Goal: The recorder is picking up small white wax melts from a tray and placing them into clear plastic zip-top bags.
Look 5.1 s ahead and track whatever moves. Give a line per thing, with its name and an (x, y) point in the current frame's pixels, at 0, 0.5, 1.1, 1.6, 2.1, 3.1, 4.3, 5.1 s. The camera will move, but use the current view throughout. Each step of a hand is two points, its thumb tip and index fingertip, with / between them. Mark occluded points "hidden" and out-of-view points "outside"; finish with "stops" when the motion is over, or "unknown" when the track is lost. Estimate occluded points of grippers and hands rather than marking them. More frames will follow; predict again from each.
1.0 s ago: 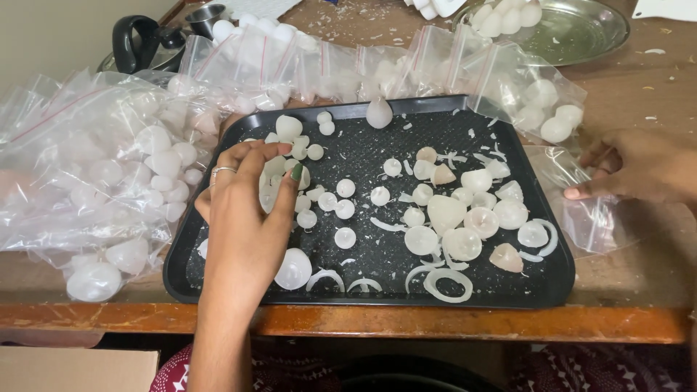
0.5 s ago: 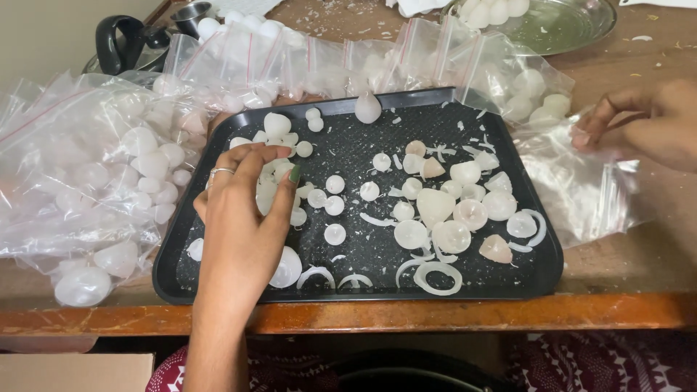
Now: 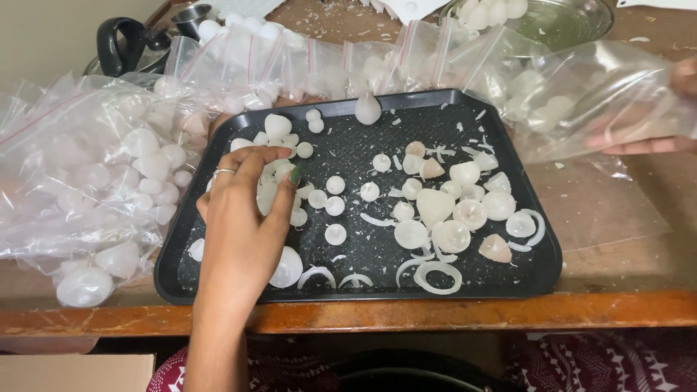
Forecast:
small clear zip-top bag: (594, 103) (580, 123) (400, 171) (343, 179) (283, 147) (99, 162) (174, 182) (174, 173)
large white wax melt: hidden (234, 176) (234, 176) (234, 176) (234, 176) (234, 176) (234, 144) hidden
white cone-shaped wax melt: (278, 126) (278, 126) (278, 126) (278, 126) (278, 126) (278, 126) hidden (262, 124)
left hand: (291, 175)/(285, 156) (321, 185)/(317, 155) (362, 190)/(327, 124) (298, 168)/(252, 119) (319, 178)/(316, 175) (101, 174)/(82, 117) (171, 206)/(169, 159) (157, 195)/(148, 139)
right hand: (653, 101)/(633, 121) (615, 105)/(607, 112) (428, 126)/(434, 115) (380, 185)/(385, 125) (342, 194)/(357, 116) (335, 192)/(325, 164) (224, 156)/(222, 142) (238, 131)/(233, 107)

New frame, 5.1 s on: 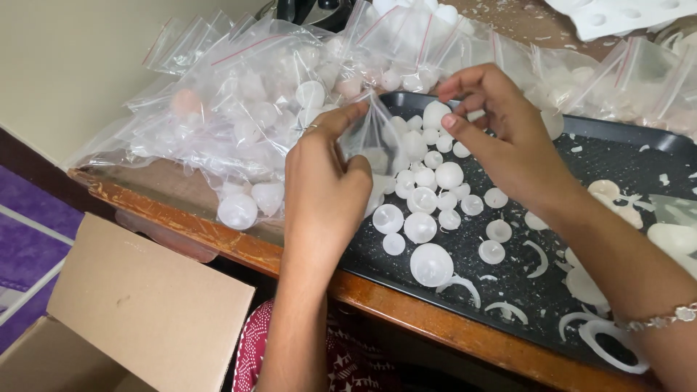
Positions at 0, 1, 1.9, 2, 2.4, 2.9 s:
small clear zip-top bag: (372, 147) (378, 156) (395, 172) (397, 182) (382, 159) (427, 150)
white rounded wax melt: (423, 200) (423, 200) (407, 137) (397, 155) hidden hidden
left hand: (352, 165)/(361, 108) (372, 167)/(376, 111) (388, 179)/(396, 117) (388, 179)/(398, 115) (356, 147)/(376, 96) (428, 132)/(421, 92)
right hand: (445, 120)/(444, 93) (418, 158)/(410, 144) (418, 166)/(410, 123) (413, 171)/(407, 130) (413, 193)/(410, 160) (444, 116)/(457, 113)

